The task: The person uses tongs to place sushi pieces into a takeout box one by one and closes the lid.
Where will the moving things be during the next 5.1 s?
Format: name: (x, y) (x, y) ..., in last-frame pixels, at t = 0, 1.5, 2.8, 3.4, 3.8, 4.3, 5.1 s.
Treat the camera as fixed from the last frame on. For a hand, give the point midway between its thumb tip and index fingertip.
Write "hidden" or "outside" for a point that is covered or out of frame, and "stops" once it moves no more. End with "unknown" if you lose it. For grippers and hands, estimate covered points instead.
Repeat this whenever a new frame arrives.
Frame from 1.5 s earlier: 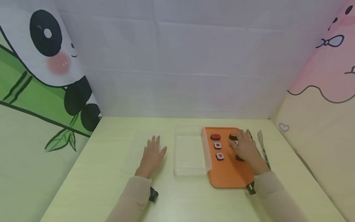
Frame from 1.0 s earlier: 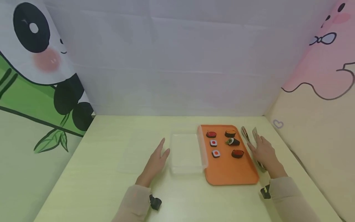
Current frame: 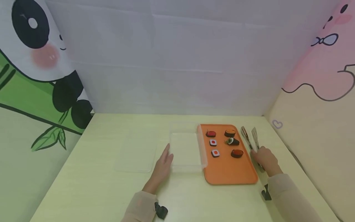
metal tongs: (252, 144) (232, 132) (221, 126) (207, 129) (207, 131) (207, 131) (227, 143)
red-topped oval sushi with green garnish: (211, 134) (211, 134) (206, 124) (192, 128) (192, 130) (190, 143) (190, 143)
right hand: (251, 153) (235, 137) (226, 133) (212, 134) (212, 136) (212, 135) (231, 148)

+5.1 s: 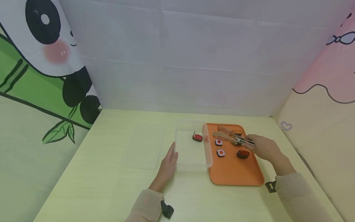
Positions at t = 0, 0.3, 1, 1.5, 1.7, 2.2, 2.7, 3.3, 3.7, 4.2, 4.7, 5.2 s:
metal tongs: (234, 137) (234, 141) (233, 145) (235, 139) (234, 136) (220, 138) (218, 138) (238, 145) (237, 153) (237, 152) (231, 138) (216, 137)
square maki roll with red center: (219, 142) (219, 142) (218, 142) (219, 134) (217, 131) (203, 133) (200, 140) (197, 150) stops
square maki roll with orange center: (221, 153) (221, 153) (221, 153) (221, 153) (221, 153) (221, 153) (221, 153) (221, 153) (221, 153) (221, 149) (214, 134) (200, 135)
right hand: (238, 143) (238, 149) (237, 150) (239, 145) (238, 143) (226, 144) (225, 145) (242, 153) (243, 161) (243, 161) (236, 146) (221, 143)

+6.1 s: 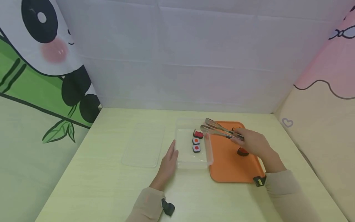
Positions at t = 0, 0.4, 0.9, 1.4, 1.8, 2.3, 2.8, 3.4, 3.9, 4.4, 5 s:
metal tongs: (222, 131) (250, 131) (259, 132) (255, 131) (252, 131) (252, 132) (240, 124) (208, 126) (197, 131) (197, 130) (228, 127)
orange-topped oval sushi: (236, 130) (236, 130) (236, 130) (236, 130) (236, 130) (236, 130) (222, 122) (191, 127) (184, 133) stops
right hand: (227, 138) (254, 138) (262, 138) (259, 138) (255, 137) (255, 138) (244, 131) (213, 130) (204, 135) (203, 135) (233, 133)

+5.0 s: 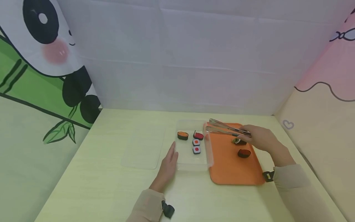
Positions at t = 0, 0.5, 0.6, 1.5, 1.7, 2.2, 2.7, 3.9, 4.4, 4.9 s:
metal tongs: (229, 129) (252, 140) (255, 140) (258, 143) (257, 143) (250, 137) (229, 131) (198, 141) (207, 137) (229, 135)
cone-shaped seaweed hand roll: (239, 142) (239, 142) (239, 142) (239, 140) (238, 140) (231, 134) (210, 128) (184, 143) stops
right hand: (233, 135) (256, 145) (259, 146) (262, 149) (261, 149) (255, 143) (236, 136) (205, 142) (213, 141) (235, 141)

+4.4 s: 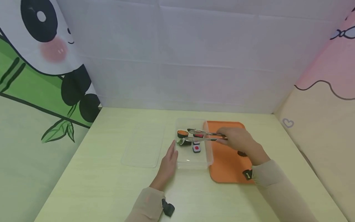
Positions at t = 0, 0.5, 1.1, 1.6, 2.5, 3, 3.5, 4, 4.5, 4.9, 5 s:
metal tongs: (206, 136) (229, 134) (254, 143) (265, 150) (256, 145) (235, 138) (211, 140) (199, 145) stops
dark red roe oval sushi: (242, 154) (242, 154) (242, 154) (242, 154) (236, 143) (214, 138) (194, 141) (184, 147) (186, 149) stops
right hand: (212, 140) (235, 139) (259, 148) (269, 156) (261, 150) (240, 143) (217, 143) (208, 148) stops

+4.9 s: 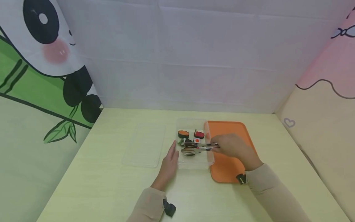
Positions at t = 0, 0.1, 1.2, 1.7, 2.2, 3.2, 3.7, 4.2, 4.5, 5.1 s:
metal tongs: (200, 147) (199, 147) (213, 131) (230, 124) (251, 127) (262, 140) (264, 142) (261, 139) (265, 148) (265, 148)
right hand: (210, 149) (208, 149) (217, 139) (231, 132) (249, 136) (259, 147) (261, 149) (254, 138) (230, 128) (166, 132)

